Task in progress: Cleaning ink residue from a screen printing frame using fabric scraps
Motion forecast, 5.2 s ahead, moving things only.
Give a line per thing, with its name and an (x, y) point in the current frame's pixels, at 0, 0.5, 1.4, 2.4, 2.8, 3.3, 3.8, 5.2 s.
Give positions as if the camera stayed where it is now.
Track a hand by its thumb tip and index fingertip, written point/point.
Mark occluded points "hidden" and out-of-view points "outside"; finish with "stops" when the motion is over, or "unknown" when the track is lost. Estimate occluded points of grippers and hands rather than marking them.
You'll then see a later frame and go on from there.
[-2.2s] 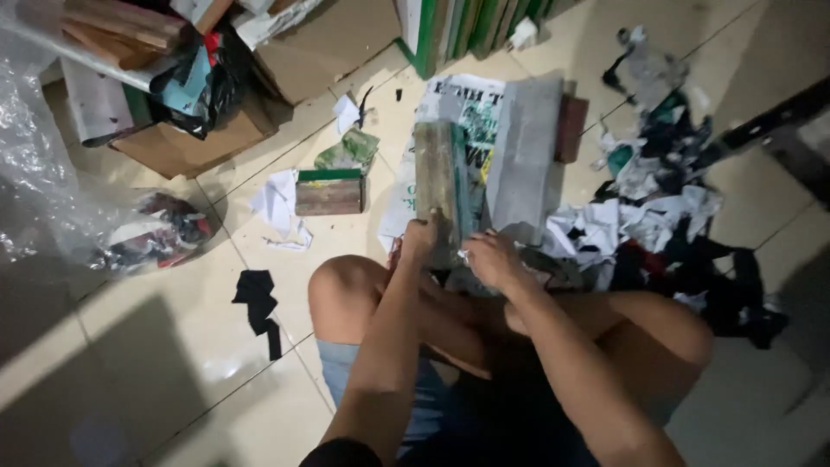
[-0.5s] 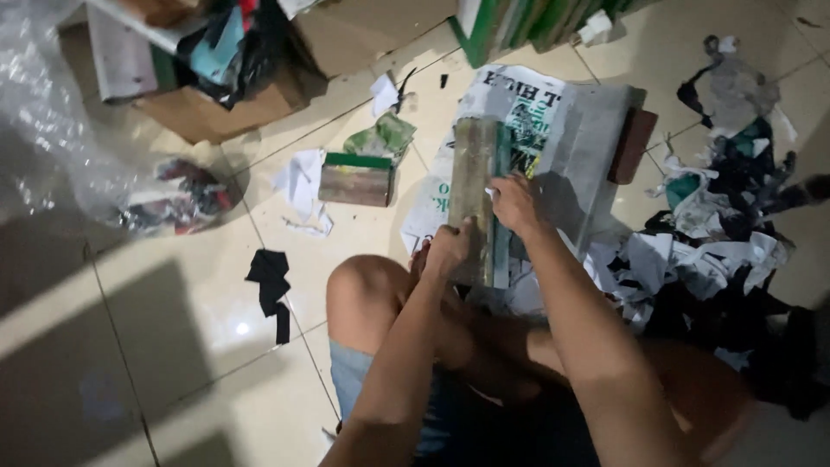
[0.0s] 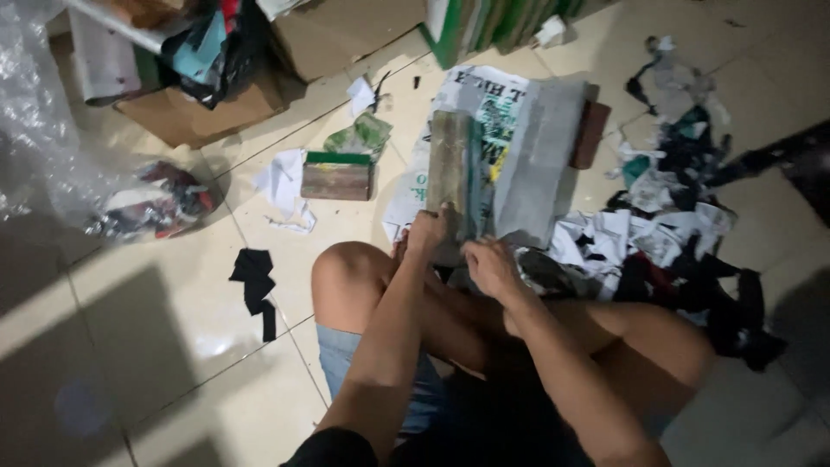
long wooden squeegee with green blade: (455, 182) (455, 189) (464, 189) (461, 187) (460, 189) (460, 187) (458, 188) (440, 165)
small ink-stained white fabric scrap: (467, 252) (533, 246) (514, 247) (495, 210) (487, 223) (482, 220) (574, 231) hidden
left hand: (442, 206)/(435, 222) (439, 218)/(423, 220) (459, 215)/(439, 221) (450, 216)/(431, 220) (453, 217)/(431, 221) (453, 217)/(434, 222) (446, 214)/(432, 220) (420, 209)/(413, 206)
right hand: (467, 249)/(467, 257) (539, 244)/(545, 240) (525, 243)/(527, 235) (511, 207)/(512, 200) (500, 221)/(498, 209) (494, 227)/(491, 216) (567, 219)/(565, 215) (467, 249)/(472, 246)

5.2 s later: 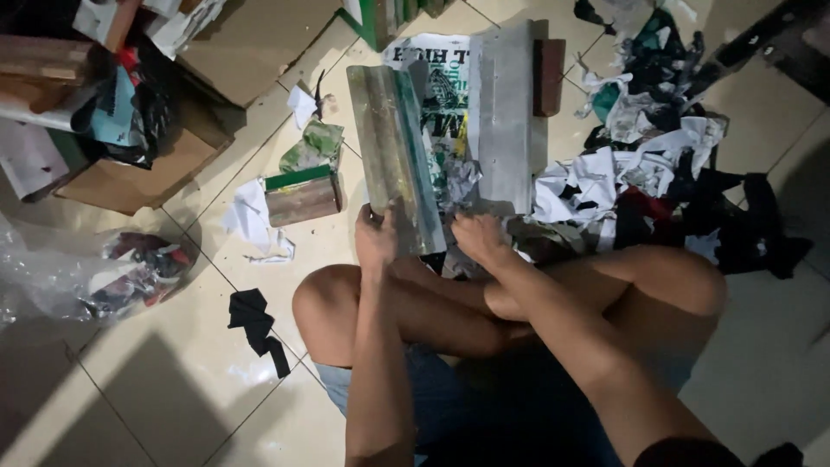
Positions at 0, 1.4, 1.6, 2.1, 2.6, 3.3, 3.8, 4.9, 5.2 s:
long wooden squeegee with green blade: (396, 158) (602, 95) (623, 108) (454, 158) (424, 187) (422, 189) (527, 156) (419, 163) (411, 172)
larger white fabric scrap: hidden hidden hidden hidden hidden (560, 189) (589, 175) (533, 223) (537, 219)
left hand: (387, 209)/(380, 207) (553, 132)/(521, 133) (545, 152)/(520, 152) (424, 194)/(411, 197) (411, 217)/(402, 221) (414, 217)/(402, 222) (485, 201)/(464, 200) (404, 191)/(388, 195) (405, 205)/(395, 212)
right hand: (451, 232)/(456, 227) (718, 78)/(716, 71) (761, 106)/(791, 83) (541, 210)/(542, 218) (554, 217)/(555, 223) (519, 238)/(528, 244) (554, 192)/(559, 193) (543, 202)/(529, 198) (545, 196)/(538, 195)

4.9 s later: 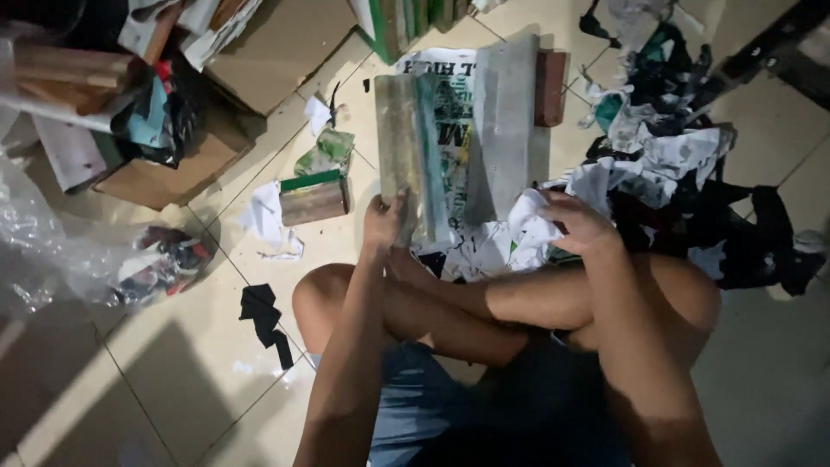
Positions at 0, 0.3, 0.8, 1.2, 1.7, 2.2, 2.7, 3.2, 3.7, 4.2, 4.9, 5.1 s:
larger white fabric scrap: (530, 226) (536, 223) (520, 219) (524, 204) (498, 222) (462, 235) (472, 233) (466, 233) (457, 214) (356, 183) (455, 216) (455, 244)
left hand: (403, 190)/(391, 194) (405, 203)/(396, 211) (410, 201)/(407, 210) (418, 214)/(410, 220) (451, 207)/(438, 195) (434, 205)/(443, 223) (447, 209)/(447, 240) (430, 201)/(443, 219) (449, 186)/(463, 192) (298, 161)/(326, 142) (431, 176)/(451, 178) (444, 218)/(456, 214)
right hand: (541, 205)/(527, 201) (544, 200)/(536, 199) (533, 195)/(524, 196) (542, 186)/(529, 186) (500, 212)/(501, 206) (476, 231)/(476, 227) (478, 225)/(482, 230) (476, 220)/(476, 228) (480, 236)/(488, 221) (650, 183)/(649, 194) (501, 203)/(506, 200) (487, 217)/(480, 232)

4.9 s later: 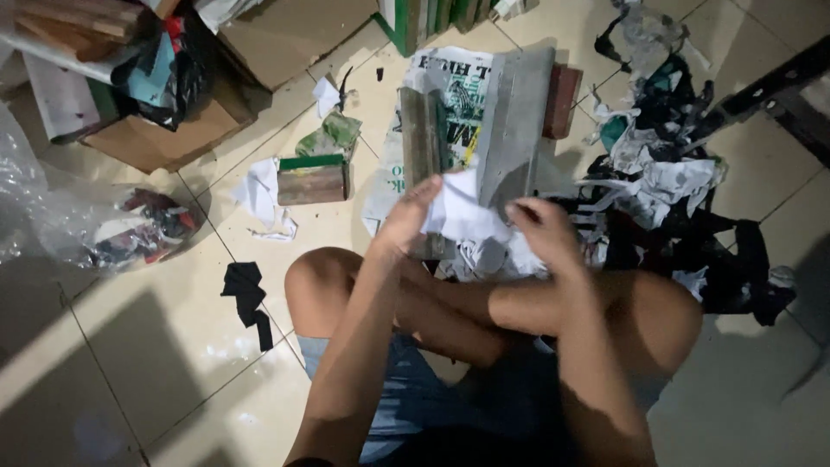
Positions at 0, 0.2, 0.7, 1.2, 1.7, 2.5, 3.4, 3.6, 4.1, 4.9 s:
long wooden squeegee with green blade: (425, 158) (425, 158) (425, 158) (425, 158) (425, 158) (425, 158) (425, 167) (423, 161) (417, 148) (432, 180)
larger white fabric scrap: (464, 213) (457, 241) (489, 241) (479, 241) (470, 239) (481, 247) (515, 222) (510, 225) (527, 231) (499, 226)
left hand: (447, 170)/(464, 174) (452, 213)/(463, 211) (458, 227)/(458, 207) (459, 225)/(465, 222) (476, 234)/(476, 236) (462, 225)/(461, 235) (417, 196)/(409, 199) (408, 184)/(404, 188) (409, 162)/(389, 165) (419, 194)/(398, 185)
right hand: (507, 207)/(510, 204) (492, 218)/(481, 233) (499, 215)/(495, 214) (505, 211)/(502, 215) (463, 235)/(463, 210) (479, 219)/(478, 223) (531, 206)/(525, 197) (526, 211)/(525, 199) (551, 206)/(534, 214) (503, 209)/(503, 208)

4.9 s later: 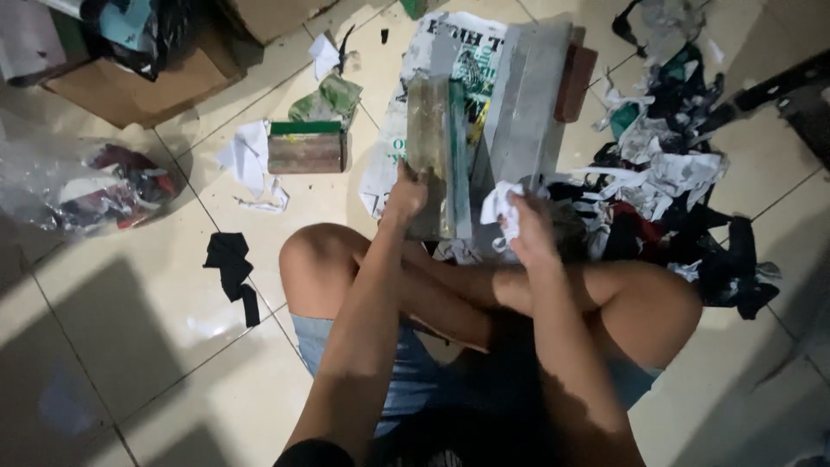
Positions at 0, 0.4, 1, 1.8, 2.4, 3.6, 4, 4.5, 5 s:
long wooden squeegee with green blade: (438, 158) (430, 159) (431, 154) (431, 153) (428, 153) (429, 153) (429, 157) (422, 150) (420, 144)
larger white fabric scrap: (502, 210) (506, 202) (501, 207) (454, 188) (445, 175) (446, 200) (479, 203) (488, 203) (488, 191)
left hand: (423, 173)/(401, 162) (416, 166)/(404, 152) (420, 161)/(400, 149) (417, 162)/(398, 144) (418, 164)/(398, 144) (415, 161)/(398, 143) (411, 173)/(404, 170) (416, 171)/(395, 153) (412, 164)/(393, 147)
right hand: (508, 193)/(507, 192) (508, 180)/(525, 175) (497, 193)/(510, 187) (448, 197)/(448, 186) (445, 184)/(443, 176) (445, 213)/(441, 215) (490, 193)/(489, 191) (500, 196)/(497, 196) (499, 182)/(498, 177)

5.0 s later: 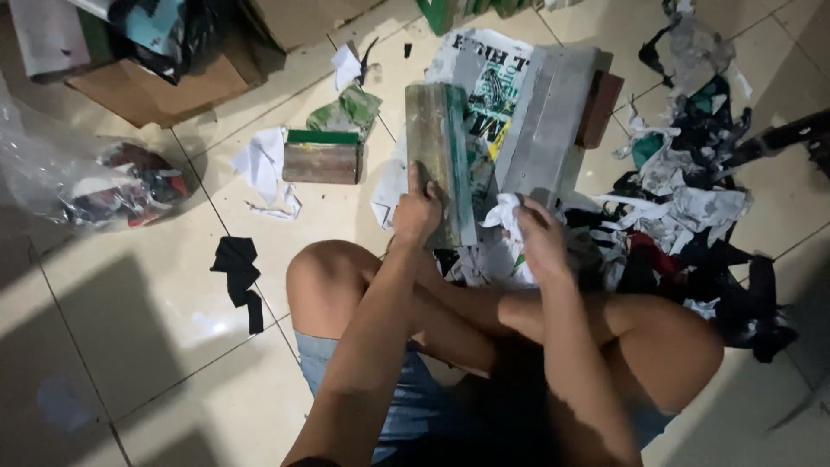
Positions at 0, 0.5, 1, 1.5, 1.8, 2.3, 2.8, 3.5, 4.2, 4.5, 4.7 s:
larger white fabric scrap: (506, 215) (461, 214) (460, 213) (455, 171) (454, 178) (462, 196) (457, 175) (484, 202) (458, 218) (454, 198) (451, 191)
right hand: (518, 207)/(517, 201) (459, 223)/(459, 214) (456, 220)/(459, 217) (455, 177)/(451, 173) (454, 186)/(449, 193) (461, 200)/(451, 200) (459, 167)/(462, 164) (491, 205)/(492, 190) (460, 227)/(456, 217) (458, 201)/(457, 193) (453, 193)/(462, 180)

